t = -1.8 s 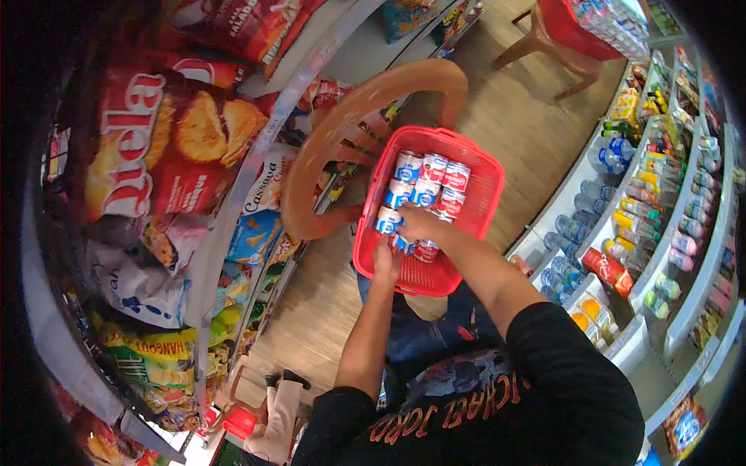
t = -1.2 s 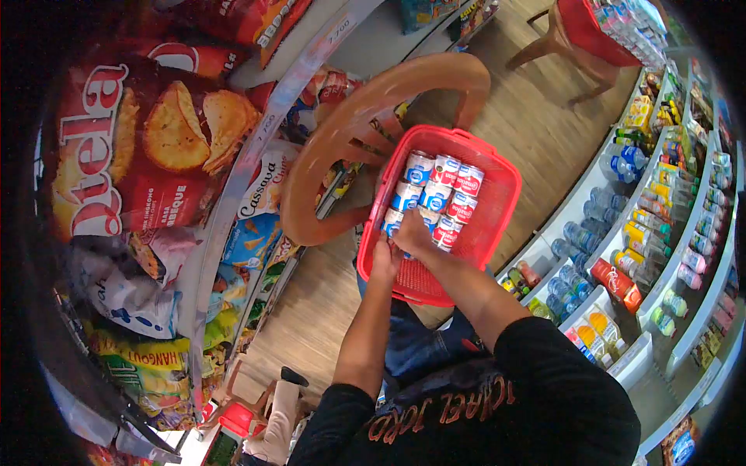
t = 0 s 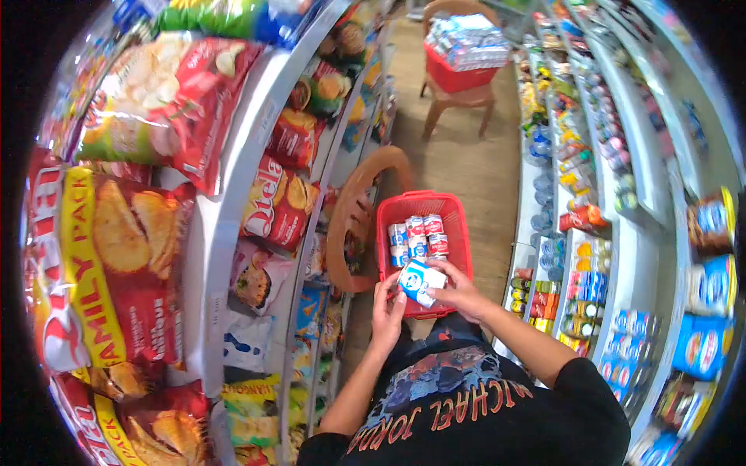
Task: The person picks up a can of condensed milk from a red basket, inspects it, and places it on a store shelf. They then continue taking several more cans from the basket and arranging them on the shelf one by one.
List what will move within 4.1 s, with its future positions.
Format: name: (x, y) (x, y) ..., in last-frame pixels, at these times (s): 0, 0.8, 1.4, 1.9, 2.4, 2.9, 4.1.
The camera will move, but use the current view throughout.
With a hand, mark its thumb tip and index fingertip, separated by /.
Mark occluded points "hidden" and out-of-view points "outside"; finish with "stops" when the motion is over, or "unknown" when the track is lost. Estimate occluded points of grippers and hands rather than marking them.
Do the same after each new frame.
blue and white condensed milk can: (421, 283) (511, 428) (534, 452) (597, 369) (611, 348) (613, 350) (624, 351)
left hand: (402, 290)/(396, 273) (521, 417)/(543, 389) (531, 463)/(544, 436) (594, 385)/(616, 358) (608, 354)/(631, 343) (613, 355)/(632, 344) (615, 352)/(631, 339)
right hand: (428, 291)/(428, 261) (484, 455)/(540, 412) outside/(550, 454) (593, 374)/(605, 378) (609, 347)/(615, 356) (603, 349)/(613, 364) (618, 360)/(634, 361)

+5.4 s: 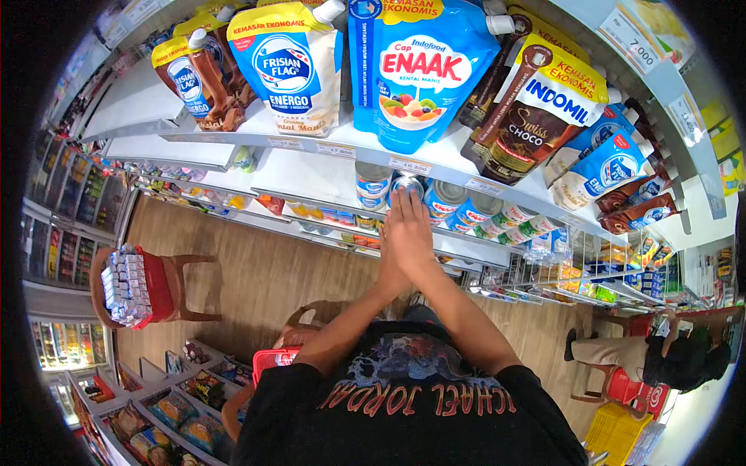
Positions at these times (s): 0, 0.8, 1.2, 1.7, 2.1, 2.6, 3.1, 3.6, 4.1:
right hand: (391, 221)/(398, 189) (393, 213)/(399, 185) (392, 218)/(397, 193) (418, 311)/(416, 295) (444, 330)/(445, 324) (426, 379)/(432, 369) (345, 415)/(343, 410) (312, 396)/(302, 389) (320, 397)/(308, 394)

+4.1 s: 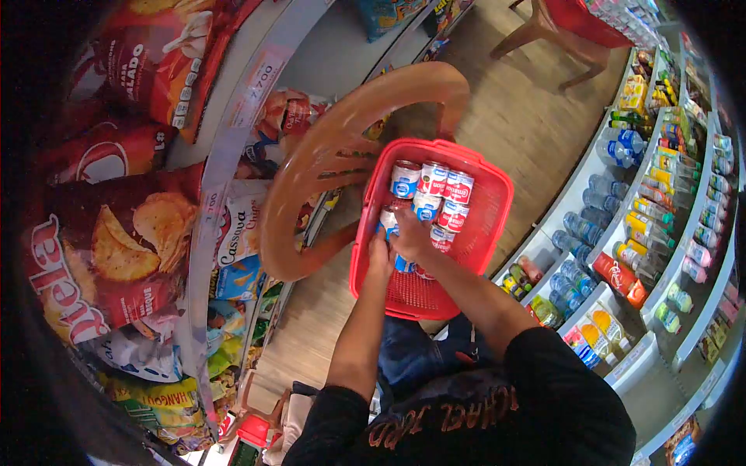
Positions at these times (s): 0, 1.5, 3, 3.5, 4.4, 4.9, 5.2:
blue and white condensed milk can: (392, 221) outside outside (564, 462) stops
left hand: (380, 223)/(391, 220) outside outside (553, 462)/(573, 458) (554, 457)/(572, 454) (547, 458)/(565, 456) (506, 441)/(519, 437)
right hand: (390, 233)/(396, 207) outside outside outside (563, 464)/outside outside outside

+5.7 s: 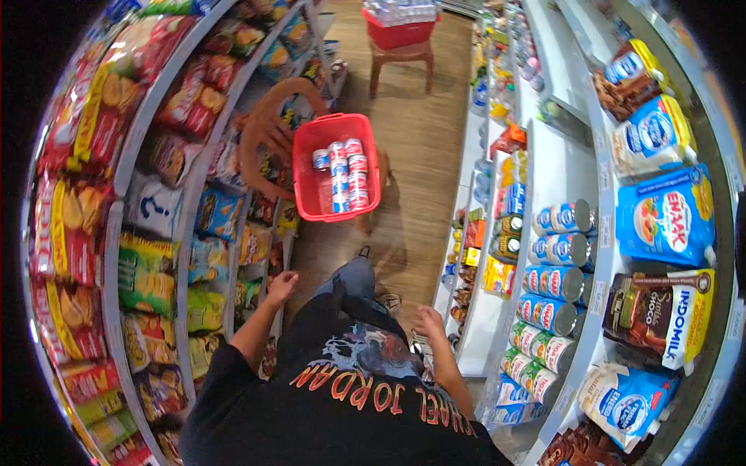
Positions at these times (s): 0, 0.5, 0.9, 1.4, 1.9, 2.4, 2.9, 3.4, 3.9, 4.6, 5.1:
blue and white condensed milk can: (322, 160) (322, 160) (322, 160) (322, 160) (319, 160) (305, 149) (257, 138) (261, 158) (338, 256) (500, 286) (533, 211)
left hand: (298, 272)/(296, 273) (282, 297)/(287, 298) (281, 204)/(290, 205) (310, 169)/(317, 171) (312, 163)/(319, 163) (298, 156)/(299, 158) (237, 147)/(235, 138) (220, 140)/(249, 131) (306, 203)/(346, 212) (522, 271)/(546, 249) (521, 216)/(549, 199)
right hand: (419, 304)/(416, 304) (418, 283)/(422, 287) (369, 179)/(371, 177) (323, 147)/(326, 142) (318, 155)/(318, 147) (302, 140)/(307, 135) (259, 120)/(270, 110) (248, 180)/(279, 137) (322, 297)/(377, 254) (476, 291)/(526, 287) (520, 204)/(550, 225)

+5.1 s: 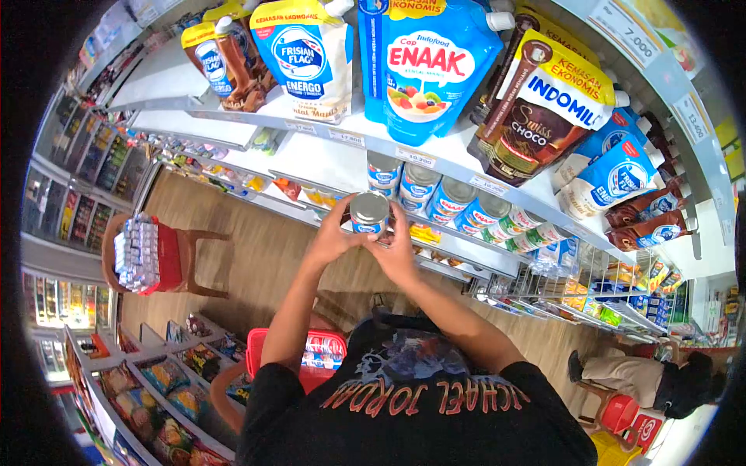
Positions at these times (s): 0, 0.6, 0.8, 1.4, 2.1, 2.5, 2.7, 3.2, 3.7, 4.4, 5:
blue and white condensed milk can: (369, 217) (377, 199) (382, 193) (385, 182) (391, 186) hidden hidden hidden (380, 183) stops
left hand: (373, 235)/(358, 192) (379, 216)/(371, 173) (383, 210)/(376, 169) (387, 200)/(376, 160) (407, 200)/(397, 166) (414, 203)/(402, 164) (413, 205)/(401, 159) (416, 203)/(401, 157) (390, 191)/(366, 166) (385, 400)/(387, 405) (365, 413)/(364, 410)
right hand: (361, 236)/(388, 199) (373, 213)/(394, 205) (377, 210)/(390, 214) (380, 195)/(384, 205) (400, 210)/(419, 207) (392, 213)/(426, 203) (393, 215)/(427, 205) (388, 218)/(421, 207) (390, 232)/(423, 217) (465, 315)/(460, 319) (416, 322)/(424, 319)

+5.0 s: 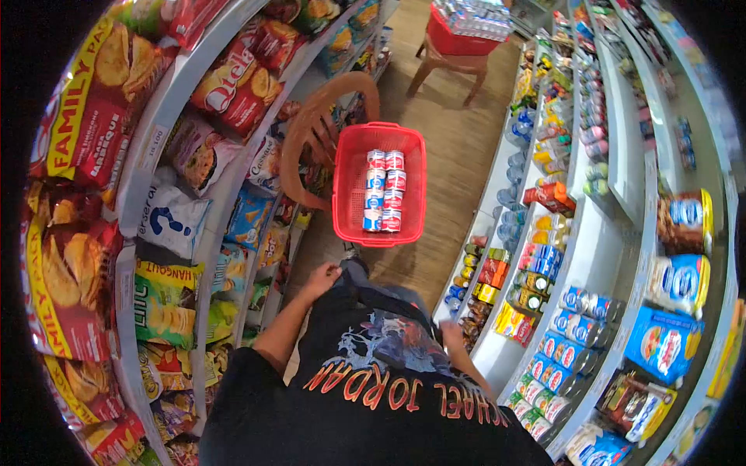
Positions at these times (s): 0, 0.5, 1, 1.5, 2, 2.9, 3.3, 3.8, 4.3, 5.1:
blue and white condensed milk can: (372, 220) (372, 220) (368, 214) (365, 207) (361, 179) (461, 331) (479, 409) (546, 366) (597, 304) (588, 303)
left hand: (340, 267)/(337, 262) (363, 224)/(356, 218) (379, 225)/(365, 218) (370, 215)/(354, 203) (328, 164)/(347, 148) (467, 265)/(502, 285) (508, 377)/(513, 375) (552, 369)/(569, 345) (594, 309)/(612, 298) (583, 307)/(595, 299)
right hand: (440, 319)/(439, 325) (390, 218)/(381, 207) (373, 223)/(366, 220) (375, 212)/(358, 200) (356, 189)/(370, 175) (428, 356)/(480, 329) (449, 419)/(484, 404) (528, 375)/(542, 365) (589, 304)/(581, 304) (582, 305)/(570, 302)

